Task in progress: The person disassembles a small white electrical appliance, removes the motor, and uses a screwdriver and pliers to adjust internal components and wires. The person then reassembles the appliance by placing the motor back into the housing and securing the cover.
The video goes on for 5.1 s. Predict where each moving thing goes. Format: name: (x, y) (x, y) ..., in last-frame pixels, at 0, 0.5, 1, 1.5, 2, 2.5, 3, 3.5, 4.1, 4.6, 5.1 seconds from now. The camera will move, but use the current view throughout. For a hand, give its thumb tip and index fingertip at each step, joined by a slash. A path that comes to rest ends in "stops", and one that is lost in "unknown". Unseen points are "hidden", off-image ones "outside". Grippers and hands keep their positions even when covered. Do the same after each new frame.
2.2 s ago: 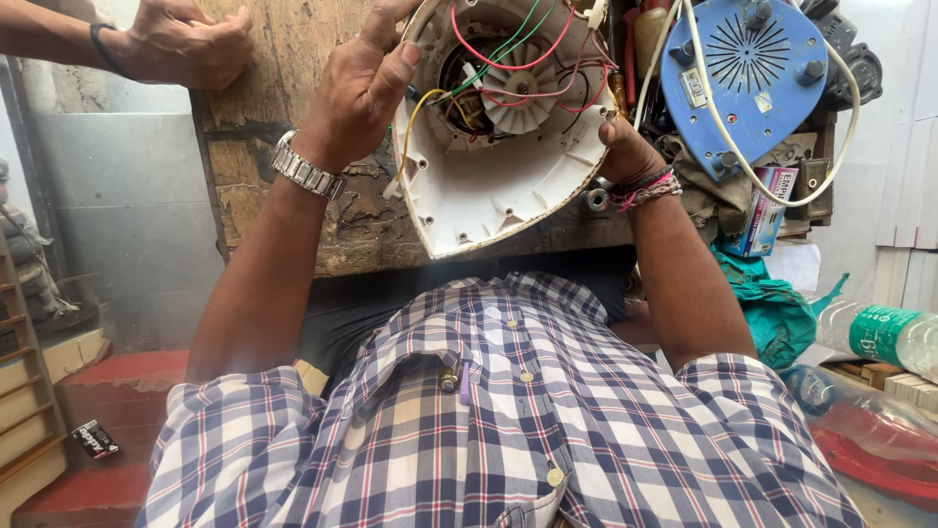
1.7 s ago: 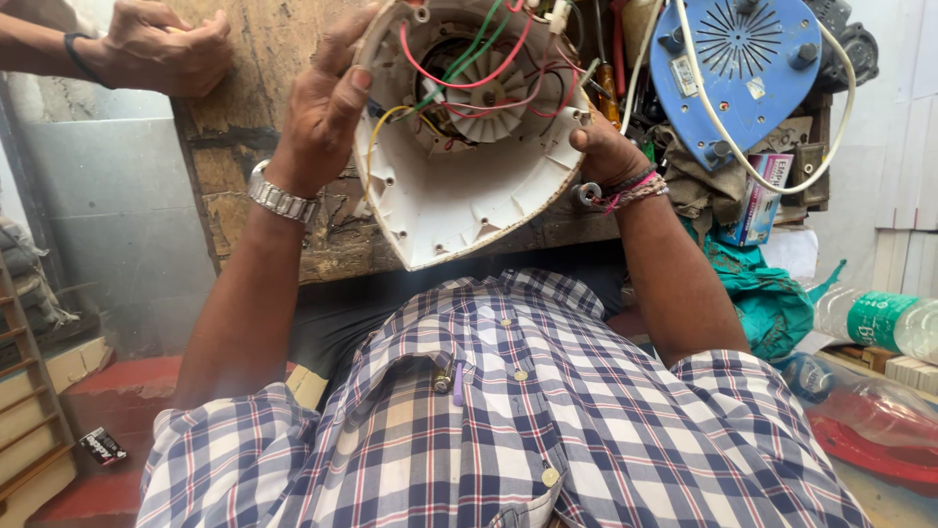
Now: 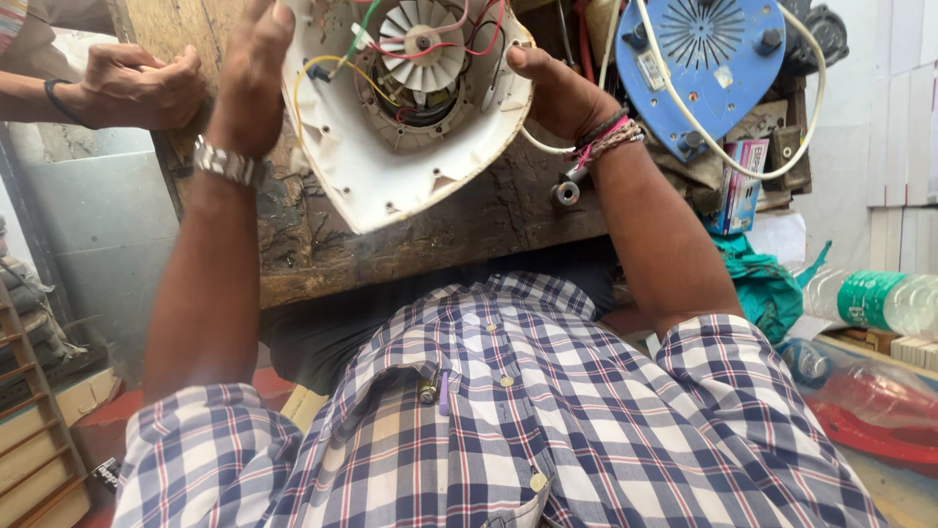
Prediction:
white appliance housing with motor: (407, 95) (394, 94) (385, 100) (377, 64) stops
small metal screw: hidden hidden (446, 157) (446, 157) (447, 186) (449, 213) (447, 222) (442, 225) (440, 222) (446, 223) (449, 227)
khaki rag: (692, 176) (692, 176) (692, 176) (692, 176) (692, 176) (692, 176) (692, 176) (676, 162) (722, 167) (724, 176) (724, 176)
small pink and blue carton: (740, 186) (740, 186) (740, 186) (740, 186) (740, 186) (740, 186) (740, 186) (740, 186) (776, 155) (787, 156) (787, 156)
left hand: (279, 25)/(296, 0) (256, 11)/outside outside (425, 197)/(428, 176) (427, 173)/(423, 171) (438, 221)/(433, 209) (435, 231)/(432, 220) (432, 232)/(428, 223) (429, 232)/(425, 222) (438, 232)/(431, 221) (442, 236)/(437, 226)
right hand: (512, 64)/(463, 45) (507, 60)/(462, 42) (535, 77)/(516, 35) (571, 206)/(580, 221) (569, 106)/(576, 101) (586, 102)/(588, 89) (626, 203)/(630, 190) (606, 202)/(631, 173) (681, 208)/(701, 196) (562, 126)/(571, 115) (564, 115)/(580, 94)

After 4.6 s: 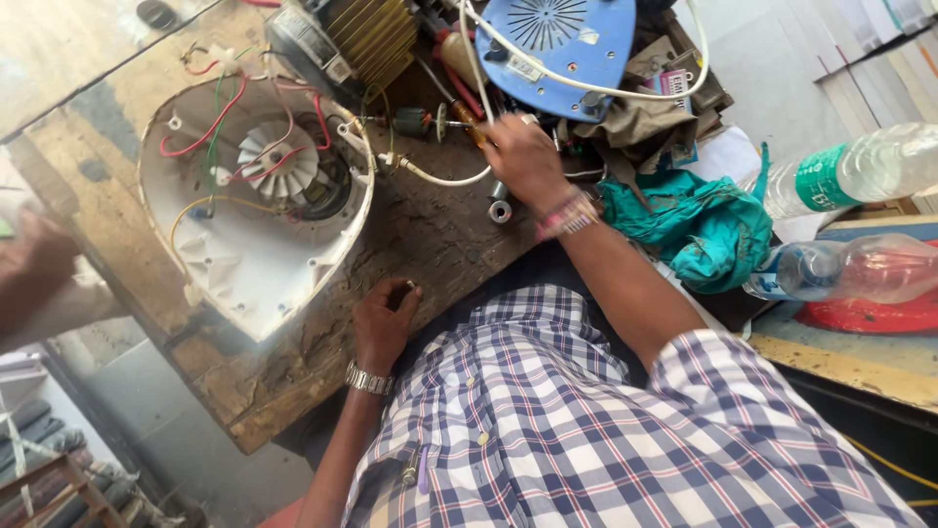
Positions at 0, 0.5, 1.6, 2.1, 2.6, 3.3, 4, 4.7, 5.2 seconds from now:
orange-handled screwdriver: (467, 120) (467, 120) (622, 151) (603, 157) (436, 262) (433, 248) stops
small metal screw: (410, 285) (414, 287) (427, 214) (425, 218) hidden hidden hidden hidden hidden
khaki rag: (648, 123) (648, 123) (648, 123) (648, 123) (648, 123) (636, 122) (696, 147) (689, 184) (689, 184)
left hand: (416, 291)/(408, 284) (421, 293)/(415, 287) (420, 221)/(425, 206) (420, 225)/(424, 211) (392, 285)/(392, 275) (387, 283)/(385, 277) (393, 280)/(392, 272) (406, 286)/(406, 278) (408, 282)/(409, 274)
right hand: (483, 151)/(486, 137) (485, 138)/(489, 115) (625, 141)/(705, 86) (604, 147)/(677, 96) (451, 339)/(455, 336) (619, 150)/(654, 99) (700, 170)/(706, 160) (592, 110)/(605, 90) (585, 109)/(593, 80)

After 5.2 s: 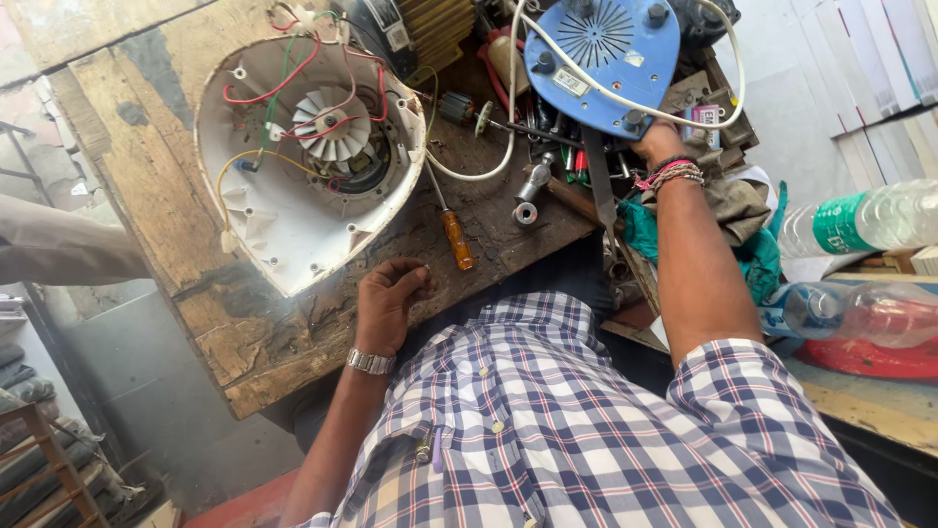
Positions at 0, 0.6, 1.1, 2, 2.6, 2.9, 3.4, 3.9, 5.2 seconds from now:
blue-handled long-nose pliers: hidden (714, 102) (633, 184) (538, 223) (533, 219) (549, 197) (416, 129) hidden hidden
left hand: (421, 272)/(422, 264) (428, 270)/(427, 263) (430, 269)/(432, 261) (439, 230)/(445, 217) (446, 237)/(446, 222) (444, 241)/(447, 229) (370, 241)/(372, 199) (388, 262)/(407, 212) (388, 266)/(407, 215)
right hand: (612, 131)/(623, 105) (712, 111)/(701, 122) (649, 209)/(615, 188) (610, 250)/(575, 226) (605, 230)/(575, 214) (614, 189)/(613, 168) (468, 115)/(486, 91) (459, 132)/(460, 97) (460, 133)/(458, 95)

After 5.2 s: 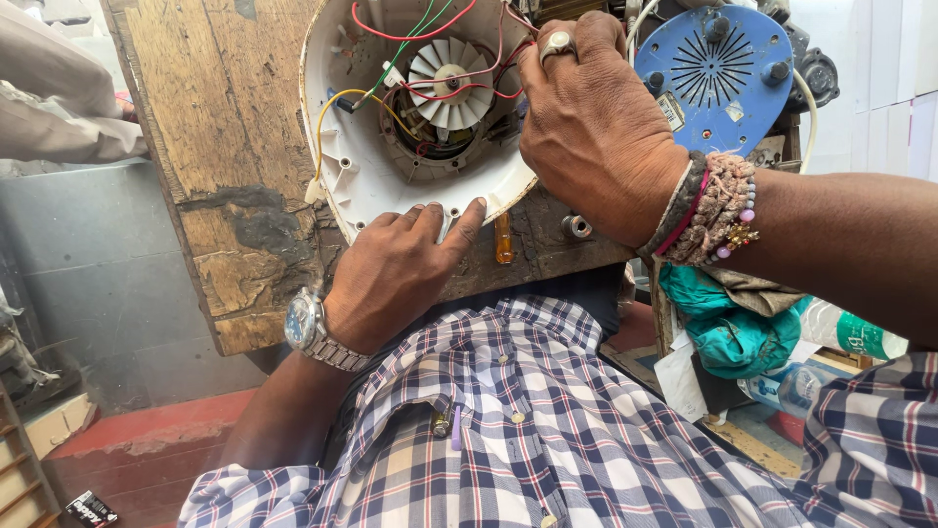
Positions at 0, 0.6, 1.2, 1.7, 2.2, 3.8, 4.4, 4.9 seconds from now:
white appliance housing with motor: (421, 110) (414, 109) (420, 100) (408, 97) (404, 99) (427, 112) (438, 128) (437, 133)
blue-handled long-nose pliers: hidden hidden (697, 166) (614, 165) (655, 196) stops
left hand: (439, 244)/(476, 198) (434, 240)/(471, 196) (427, 228)/(459, 189) (428, 206)/(452, 166) (339, 15)/(334, 32) (538, 24)/(512, 20) (545, 31)/(545, 33) (557, 48)/(547, 40)
right hand: (570, 136)/(584, 95) (549, 139)/(560, 97) (738, 227)/(736, 198) (587, 166)/(604, 118) (506, 21)/(509, 37) (528, 46)/outside (576, 85)/(562, 58) (511, 253)/(482, 233)

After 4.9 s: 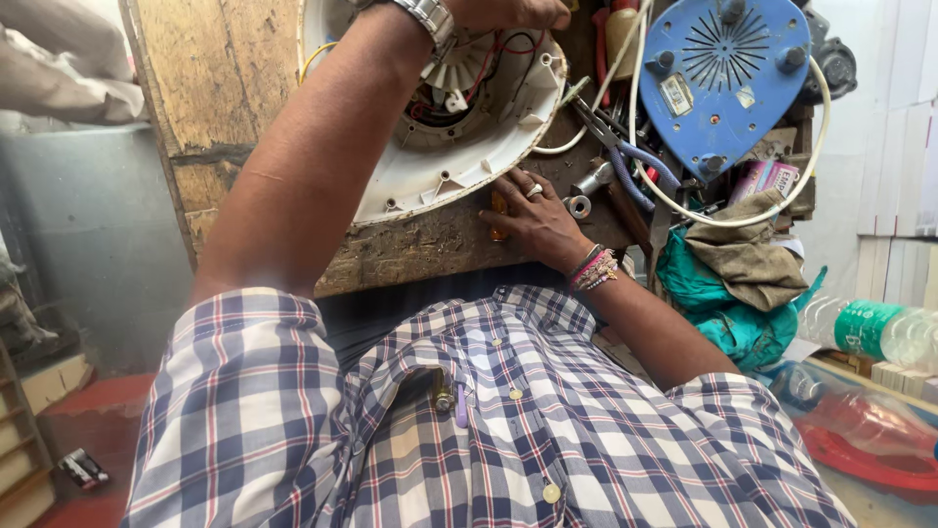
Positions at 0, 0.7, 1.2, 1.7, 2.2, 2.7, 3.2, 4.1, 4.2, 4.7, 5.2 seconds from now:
white appliance housing with motor: (440, 106) (401, 102) (403, 89) (406, 87) (415, 89) (437, 87) stops
black-handled screwdriver: hidden hidden hidden hidden hidden (780, 51) (562, 70) (557, 68) (550, 78) (542, 114) (569, 87)
left hand: (567, 20)/(558, 13) (534, 29)/outside (533, 27)/outside (536, 30)/outside (540, 24)/outside (561, 27)/outside (565, 26)/outside (560, 28)/outside (562, 23)/outside (564, 24)/outside (560, 21)/outside
right hand: (510, 236)/(482, 214) (649, 132)/(650, 122) (630, 102)/(632, 97) (628, 97)/(642, 71) (614, 99)/(644, 67) (746, 73)/(798, 43) (525, 78)/(554, 5) (525, 88)/(542, 31) (518, 97)/(534, 45) (510, 123)/(530, 73) (535, 93)/(564, 30)

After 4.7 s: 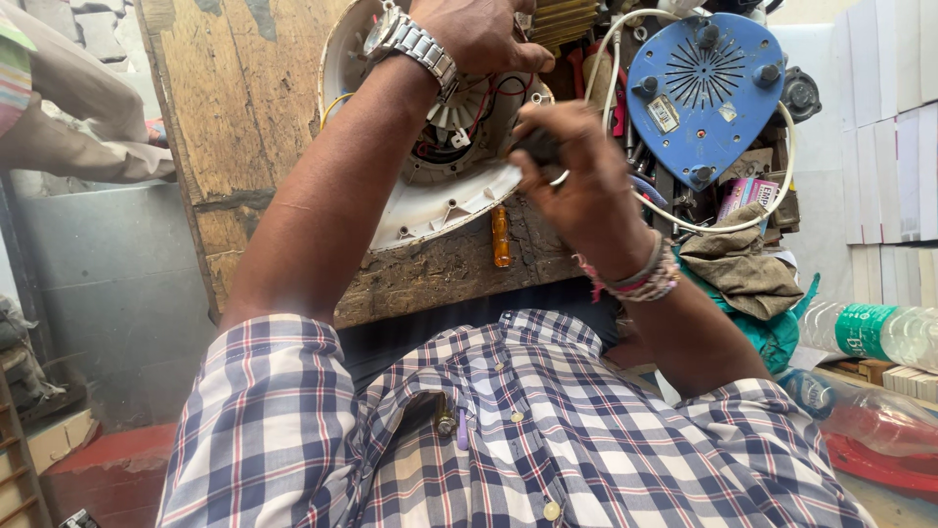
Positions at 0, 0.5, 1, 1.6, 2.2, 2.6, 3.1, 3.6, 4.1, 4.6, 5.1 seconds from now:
black-handled screwdriver: (536, 144) (559, 119) (567, 94) (563, 71) (555, 84) (530, 107) (522, 98) (534, 90) (520, 98) (521, 96) (529, 96)
left hand: (549, 67)/(523, 16) (545, 64)/(523, 9) (541, 62)/(504, 23) (554, 59)/(512, 26) (528, 68)/(498, 37) (532, 57)/(494, 35) (519, 54)/(498, 34) (515, 69)/(495, 43) (529, 56)/(521, 10) (509, 65)/(521, 10) (511, 66)/(518, 13)
right hand: (507, 154)/(523, 108) (528, 126)/(551, 70) (533, 96)/(558, 46) (533, 83)/(550, 36) (528, 106)/(539, 56) (508, 126)/(510, 70) (499, 120)/(517, 36) (509, 119)/(513, 42) (484, 129)/(510, 41) (492, 126)/(502, 35) (498, 123)/(514, 59)

